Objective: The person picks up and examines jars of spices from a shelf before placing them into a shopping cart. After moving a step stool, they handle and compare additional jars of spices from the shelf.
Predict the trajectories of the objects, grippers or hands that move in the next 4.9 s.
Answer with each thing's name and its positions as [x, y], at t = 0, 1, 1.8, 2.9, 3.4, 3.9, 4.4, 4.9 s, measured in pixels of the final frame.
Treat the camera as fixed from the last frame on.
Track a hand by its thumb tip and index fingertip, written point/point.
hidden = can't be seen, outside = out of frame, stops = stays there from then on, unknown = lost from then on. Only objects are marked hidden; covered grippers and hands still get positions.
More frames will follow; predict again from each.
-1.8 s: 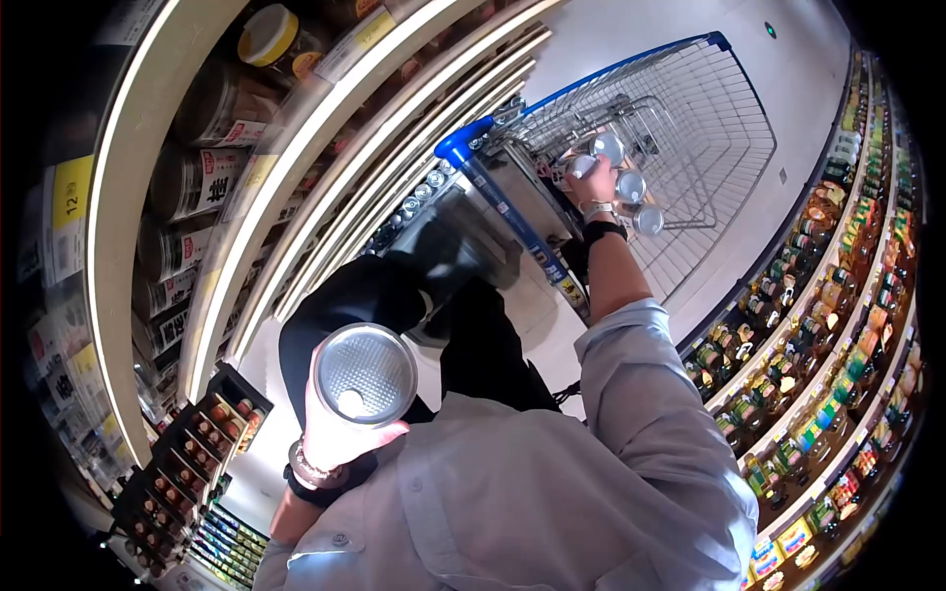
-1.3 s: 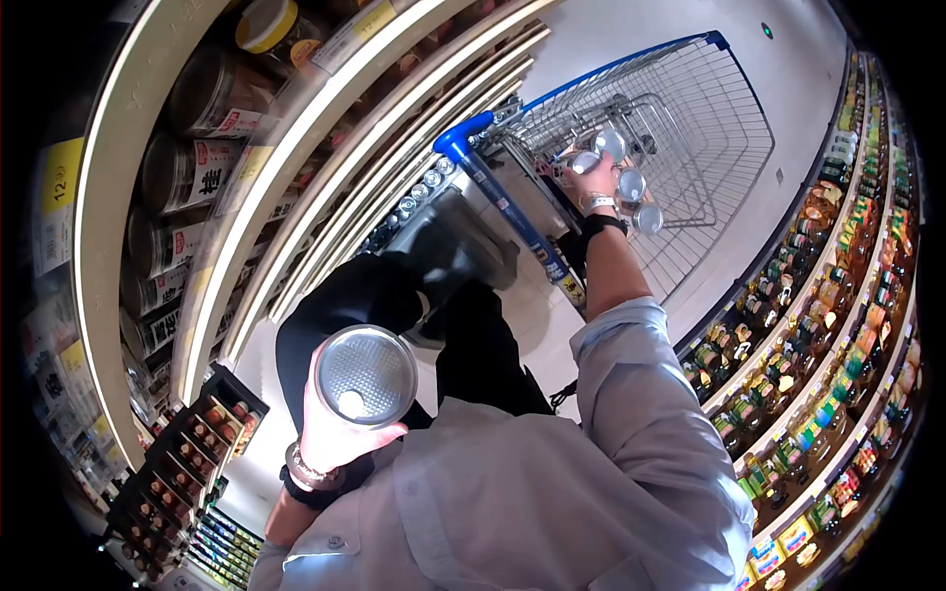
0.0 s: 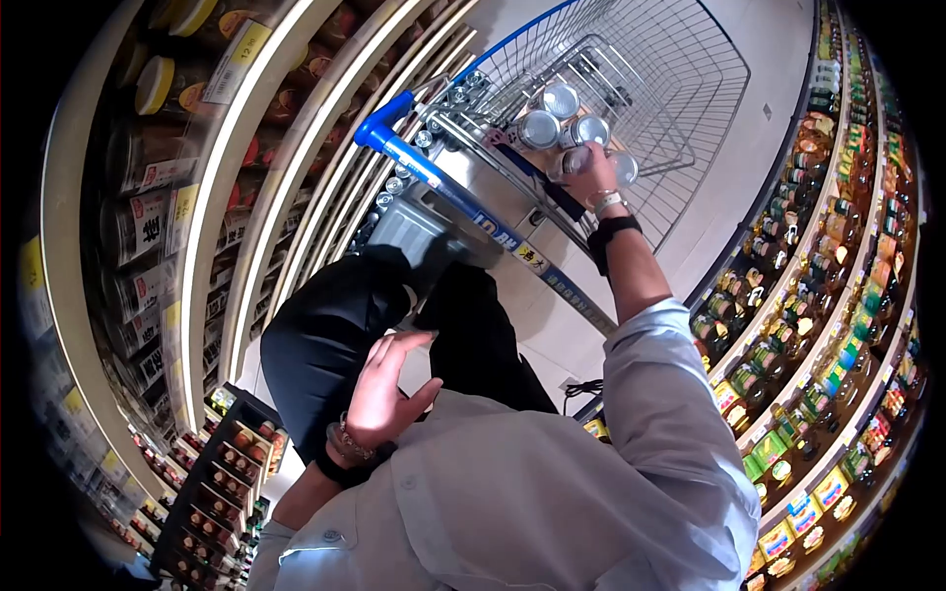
left hand: [432, 381]/[428, 336] [440, 375]/[436, 335] [424, 373]/[423, 338] [334, 472]/[215, 352] [370, 560]/[339, 522] [306, 432]/[290, 384] [269, 498]/[252, 438] [276, 479]/[269, 426]
right hand: [563, 176]/[584, 141] [592, 162]/[627, 140] [613, 162]/[615, 172] unknown

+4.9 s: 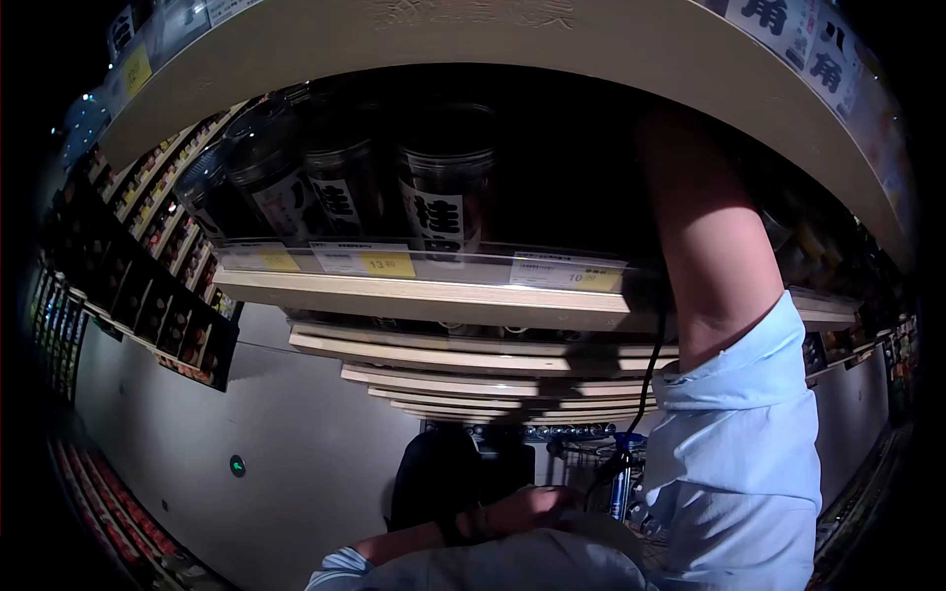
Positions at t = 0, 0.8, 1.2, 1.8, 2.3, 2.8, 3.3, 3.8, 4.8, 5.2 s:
clear spice jar with silver lid: hidden hidden hidden hidden hidden hidden hidden [624, 186] [507, 528] [527, 482]
clear spice jar with silver lid: hidden hidden hidden hidden hidden hidden hidden [548, 182] [548, 182] [552, 138]
left hand: [569, 518]/[580, 499] [565, 515]/[583, 489] [564, 499]/[585, 478] [564, 495]/[584, 480] [563, 496]/[583, 475] [575, 500]/[590, 480] [589, 521]/[602, 498] [593, 539]/[611, 514] [548, 525]/[485, 436] [547, 518]/[485, 448]

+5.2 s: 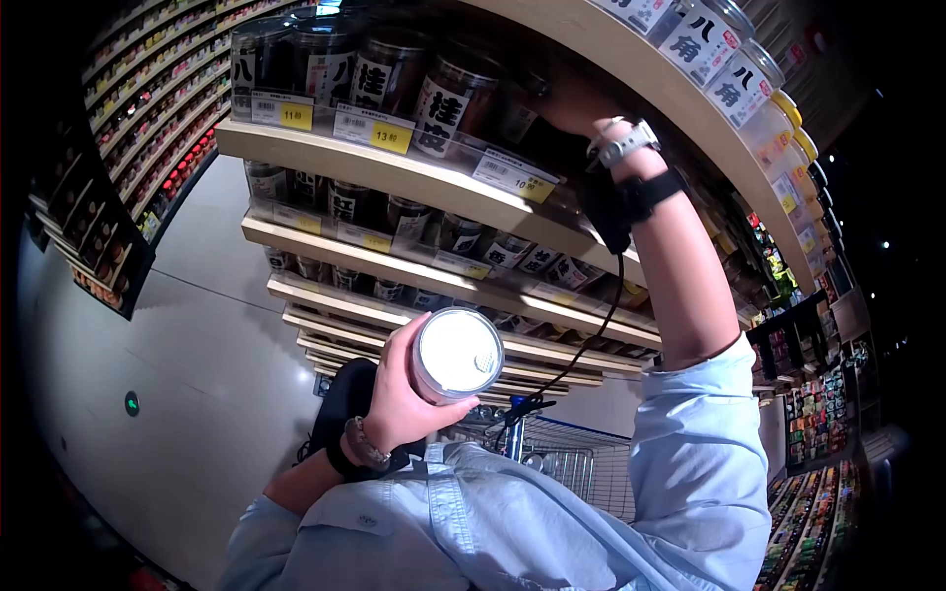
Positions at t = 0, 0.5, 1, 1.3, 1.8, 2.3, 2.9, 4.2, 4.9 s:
clear spice jar with silver lid: [457, 355] [458, 370] [465, 392] [499, 417] [488, 449] [478, 452] [491, 461] [567, 486] hidden
clear spice jar with silver lid: [522, 103] [539, 105] [708, 402] [627, 508] [536, 516] [526, 508] hidden [526, 506] [526, 506]
left hand: [470, 400]/[424, 313] [461, 405]/[428, 326] [476, 436]/[463, 367] [497, 452]/[499, 390] [482, 474]/[495, 427] [473, 475]/[483, 431] [478, 479]/[501, 443] [464, 462]/[479, 444] [470, 426]/[479, 423]
right hand: [520, 90]/[536, 43] [525, 122]/[532, 60] [696, 422]/[745, 398] [631, 509]/[650, 505] [530, 512]/[548, 521] [515, 499]/[533, 512] [537, 482]/[553, 477] [569, 475]/[586, 490] [643, 319]/[652, 307]

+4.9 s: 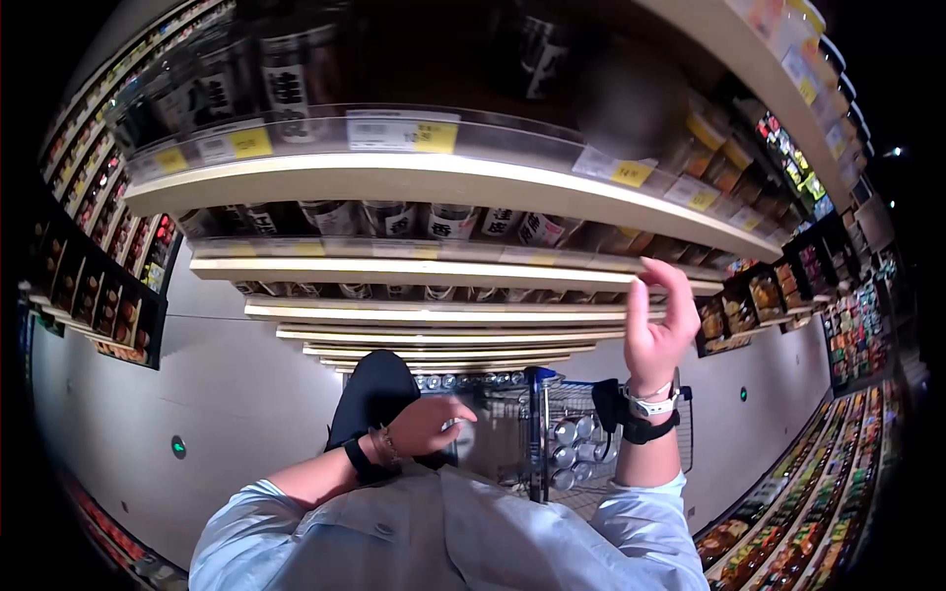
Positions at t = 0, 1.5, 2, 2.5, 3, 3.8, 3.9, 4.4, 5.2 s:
clear star anise jar with white label: [541, 53] [488, 29] [293, 399] [325, 378] [342, 384] [330, 384] [330, 383] [357, 390] [189, 365]
left hand: [460, 425]/[471, 418] [412, 397]/[420, 381] [349, 403]/[262, 327] [369, 407]/[276, 344] [376, 417]/[299, 352] [360, 413]/[291, 351] [359, 414]/[292, 352] [385, 424]/[309, 353] [218, 416]/[182, 324]
right hand: [637, 279]/[646, 260] [448, 65]/outside [294, 461]/[220, 342] [437, 4]/[458, 5] outside outside outside [423, 46]/outside [531, 353]/[621, 222]

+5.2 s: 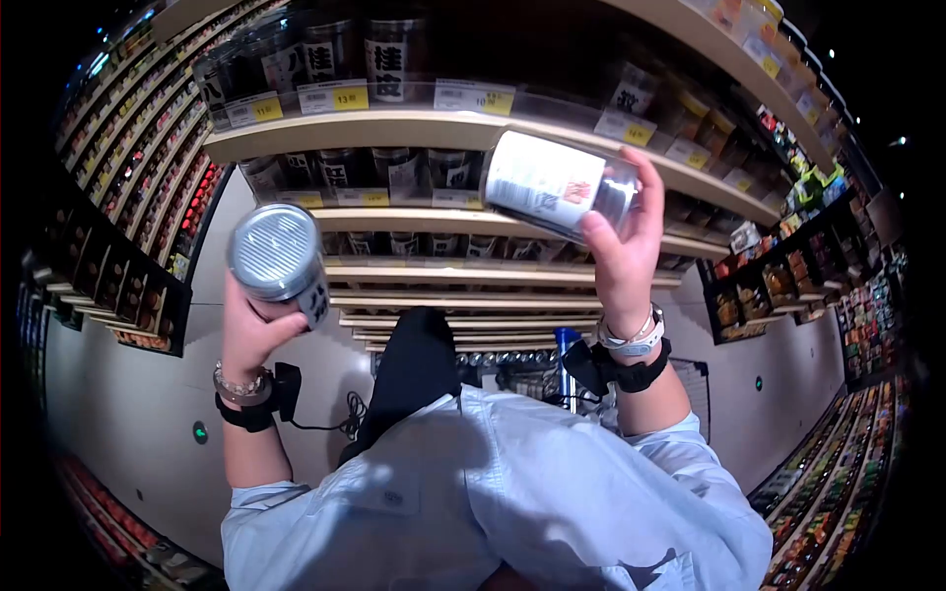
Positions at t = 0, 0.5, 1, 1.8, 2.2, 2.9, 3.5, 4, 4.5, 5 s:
clear star anise jar with white label: [281, 266] [449, 332] [498, 364] [510, 323] [502, 326] [501, 317] [505, 321] [520, 326] [524, 329] [507, 324]
clear star anise jar with white label: [559, 188] [575, 308] [596, 325] [573, 344] [563, 350] [559, 338] [558, 340] [562, 341] [567, 341] [556, 336]
left hand: [301, 314]/[269, 242] [382, 352]/[484, 289] [472, 373]/[523, 336] [496, 313]/[488, 274] [519, 339]/[475, 266] [524, 342]/[476, 263] [523, 356]/[474, 267] [523, 360]/[493, 271] [512, 355]/[505, 269] [502, 340]/[481, 262]
right hand: [585, 211]/[630, 143] [627, 310]/[609, 235] [651, 296]/[616, 257] [599, 347]/[583, 285] [586, 351]/[574, 290] [577, 339]/[572, 283] [577, 340]/[566, 286] unknown

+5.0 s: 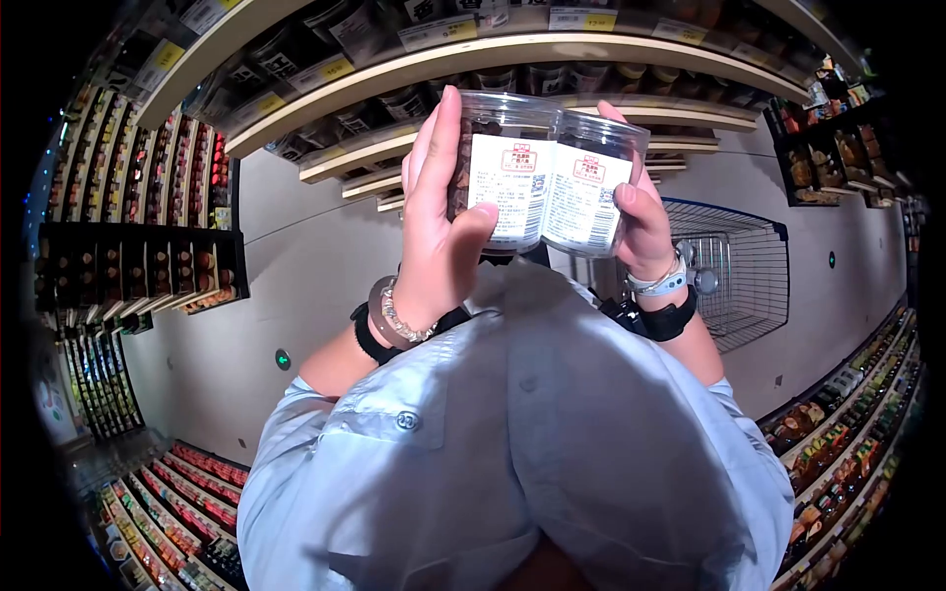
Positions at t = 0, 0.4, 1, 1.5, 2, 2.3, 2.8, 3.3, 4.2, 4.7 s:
clear star anise jar with white label: [504, 173] [483, 164] [440, 163] [399, 180] [381, 197] [365, 189] [337, 174] [348, 150] hidden outside
clear star anise jar with white label: [591, 183] [580, 175] [552, 127] [516, 73] hidden outside outside hidden hidden hidden
left hand: [496, 200]/[449, 93] [485, 183]/[427, 81] [393, 135]/[450, 123] [311, 164]/[399, 96] [301, 181]/[378, 104] [286, 175]/[344, 106] [264, 164]/[313, 94] [270, 152]/[322, 58] [374, 175]/[403, 110] [408, 182]/[424, 136]
right hand: [619, 181]/[597, 109] [622, 153]/[595, 95] [586, 86]/[556, 58] [594, 15]/outside unknown

